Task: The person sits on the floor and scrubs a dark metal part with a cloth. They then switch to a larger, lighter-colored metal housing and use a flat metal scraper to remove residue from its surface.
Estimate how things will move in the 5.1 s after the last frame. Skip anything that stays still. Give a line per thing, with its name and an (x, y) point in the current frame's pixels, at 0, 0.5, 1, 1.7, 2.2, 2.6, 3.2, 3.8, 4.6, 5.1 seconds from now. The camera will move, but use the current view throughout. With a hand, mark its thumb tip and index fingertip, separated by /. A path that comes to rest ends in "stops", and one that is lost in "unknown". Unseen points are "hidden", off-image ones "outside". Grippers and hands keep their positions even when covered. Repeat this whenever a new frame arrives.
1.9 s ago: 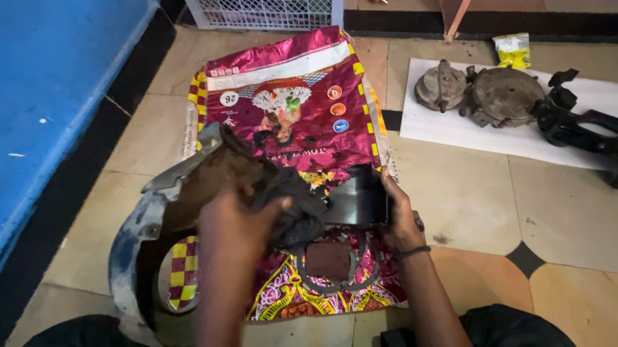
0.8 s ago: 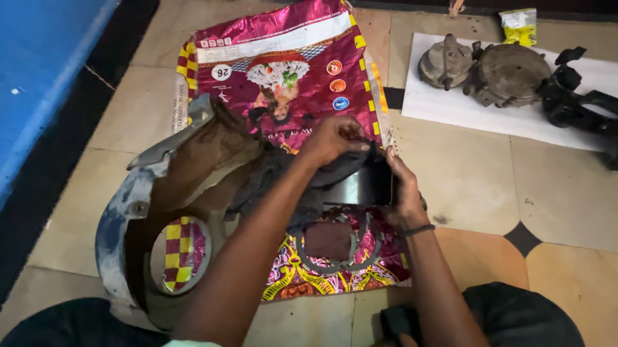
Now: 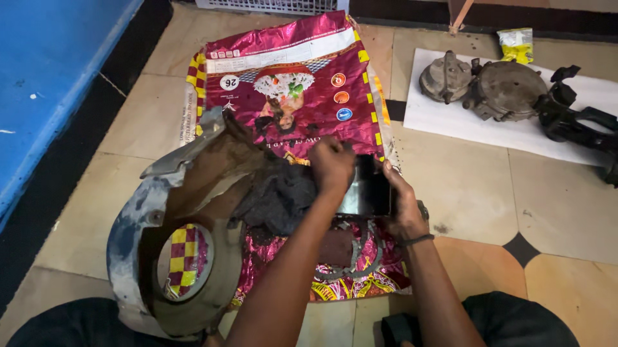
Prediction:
dark gray cloth: (282, 196) (286, 196) (285, 198) (282, 195) (253, 188) (289, 204) (276, 201) (276, 187) (290, 188) (306, 208)
left hand: (346, 148)/(341, 151) (368, 163)/(362, 158) (359, 169)/(370, 160) (353, 209)/(356, 207) (279, 211)/(277, 204) (376, 211)/(384, 207) (341, 216)/(350, 211) (292, 201)/(253, 178) (332, 185)/(322, 185) (389, 209)/(389, 223)
right hand: (389, 164)/(370, 162) (388, 164)/(370, 160) (391, 165)/(370, 159) (384, 165)/(367, 162) (379, 176)/(364, 163) (383, 180)/(377, 179) (373, 179)/(353, 162) (380, 176)/(357, 167) (382, 179)/(359, 171) (378, 177)/(362, 162)

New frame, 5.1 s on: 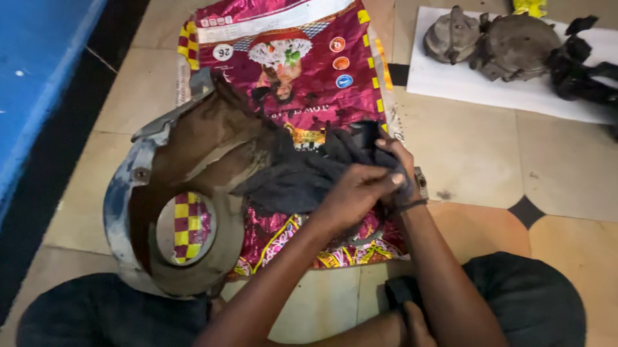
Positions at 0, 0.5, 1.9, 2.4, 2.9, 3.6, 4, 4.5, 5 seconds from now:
curved metal housing with black extension: (222, 156) (227, 155) (224, 161) (229, 156) (368, 156) (230, 156) stops
dark gray cloth: (309, 175) (308, 169) (304, 175) (330, 164) (248, 162) (294, 172) (278, 171) (293, 172) (280, 179)
left hand: (394, 173)/(394, 187) (371, 182)/(366, 186) (384, 171)/(377, 175) (323, 132)/(345, 126) (176, 105)/(153, 77) (327, 199)/(327, 174) (302, 198)/(286, 172) (345, 206)/(347, 180) (290, 198)/(283, 176)
right hand: (383, 141)/(366, 126) (372, 161)/(373, 134) (387, 135)/(371, 128) (396, 128)/(384, 137) (393, 128)/(363, 122) (390, 132)/(364, 124) (390, 129)/(367, 116) (382, 136)/(368, 114) (389, 135)/(369, 115)

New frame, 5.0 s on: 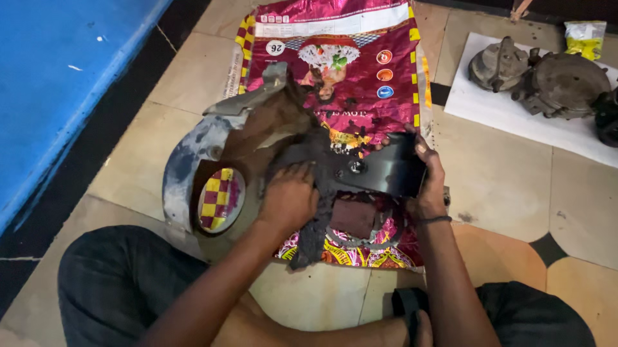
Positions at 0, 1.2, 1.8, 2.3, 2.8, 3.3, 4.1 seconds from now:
dark gray cloth: (307, 173) (296, 176) (291, 177) (296, 164) (291, 178) (311, 193) (302, 163)
left hand: (314, 193)/(311, 171) (347, 173)/(335, 156) (308, 155)/(301, 140) (347, 174)/(329, 158) (336, 165)/(327, 146) (307, 152)/(304, 152) (318, 169)/(304, 160)
right hand: (421, 146)/(403, 124) (404, 150)/(401, 122) (414, 148)/(404, 121) (412, 147)/(403, 124) (404, 152)/(400, 122) (406, 151)/(401, 126) (410, 147)/(402, 123)

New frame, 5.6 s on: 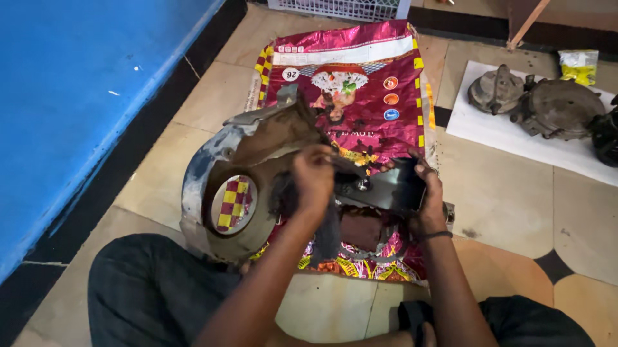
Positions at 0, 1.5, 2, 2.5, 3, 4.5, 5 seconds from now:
curved metal housing with black extension: (277, 157) (281, 154) (283, 154) (283, 159) (283, 161) (281, 144) (279, 148)
dark gray cloth: (321, 200) (299, 189) (318, 205) (323, 211) (320, 211) (294, 190) (309, 176)
left hand: (329, 169)/(334, 154) (336, 174)/(330, 162) (333, 158)/(334, 152) (322, 181)/(332, 167) (330, 175)/(334, 169) (267, 161)/(263, 166) (325, 184)/(333, 160)

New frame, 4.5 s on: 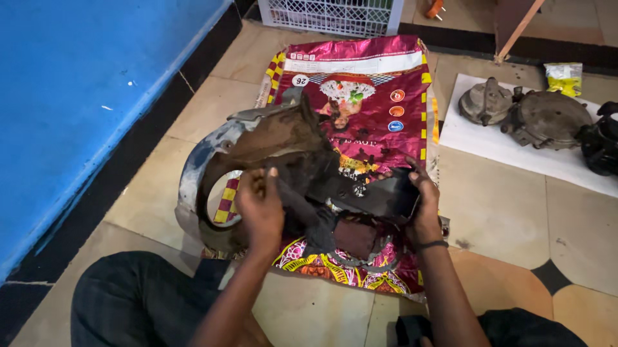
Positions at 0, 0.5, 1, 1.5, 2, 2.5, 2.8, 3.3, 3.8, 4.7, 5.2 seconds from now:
curved metal housing with black extension: (285, 154) (282, 158) (280, 156) (277, 167) (286, 158) (288, 169) (288, 162) (285, 158) (285, 163) stops
dark gray cloth: (299, 198) (310, 186) (312, 186) (310, 195) (299, 192) (290, 203) (310, 216) (289, 201) (277, 212) (271, 214) (277, 213)
left hand: (274, 169)/(269, 175) (326, 194)/(334, 171) (335, 182)/(338, 163) (312, 230)/(316, 228) (292, 178)/(290, 171) (330, 201)/(329, 189) (344, 223)/(344, 214) (284, 189)/(280, 174) (319, 204)/(316, 186) (314, 193)/(307, 183) (320, 204)/(323, 195)
right hand: (414, 175)/(406, 158) (409, 177)/(403, 157) (403, 178)/(401, 159) (412, 182)/(409, 164) (407, 181)/(399, 170) (400, 186)/(395, 180) (402, 188)/(394, 180) (402, 187)/(400, 188) (404, 184)/(399, 182) (406, 185)/(391, 176) (403, 184)/(391, 175)

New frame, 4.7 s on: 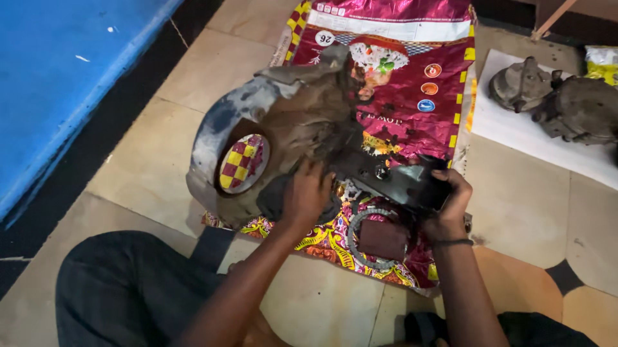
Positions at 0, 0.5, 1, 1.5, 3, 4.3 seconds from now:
curved metal housing with black extension: (299, 137) (299, 140) (296, 138) (301, 143) (300, 124) (299, 133)
dark gray cloth: (282, 196) (288, 195) (279, 196) (291, 196) (313, 179) (286, 190)
left hand: (333, 174)/(324, 163) (338, 187)/(341, 176) (321, 172)/(319, 164) (340, 184)/(344, 177) (303, 154)/(301, 142) (326, 186)/(329, 173)

